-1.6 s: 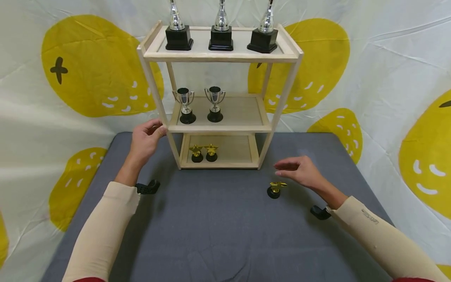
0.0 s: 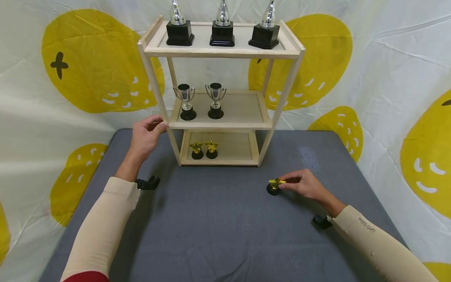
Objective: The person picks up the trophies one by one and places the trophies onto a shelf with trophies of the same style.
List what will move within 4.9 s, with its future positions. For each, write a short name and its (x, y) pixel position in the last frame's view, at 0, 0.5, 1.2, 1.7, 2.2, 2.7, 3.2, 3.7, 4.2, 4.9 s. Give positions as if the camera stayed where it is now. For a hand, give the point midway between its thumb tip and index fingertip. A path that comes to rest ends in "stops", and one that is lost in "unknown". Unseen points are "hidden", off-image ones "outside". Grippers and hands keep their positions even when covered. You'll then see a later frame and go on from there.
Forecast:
small gold star trophy with black base: (274, 186) (272, 185) (267, 181) (263, 177) (258, 176) (253, 173) (250, 171) (246, 168) (241, 163) (236, 157)
right hand: (284, 185) (282, 183) (277, 178) (273, 176) (267, 174) (262, 171) (258, 169) (253, 167) (248, 162) (243, 155)

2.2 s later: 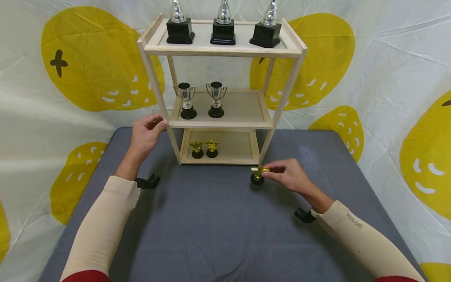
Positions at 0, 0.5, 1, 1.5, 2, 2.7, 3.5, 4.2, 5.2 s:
small gold star trophy with black base: (258, 175) (253, 173) (250, 171) (246, 168) (241, 163) (237, 156) (233, 150) stops
right hand: (267, 174) (262, 171) (259, 169) (254, 166) (249, 161) (244, 154) (239, 147) (237, 144) (236, 145)

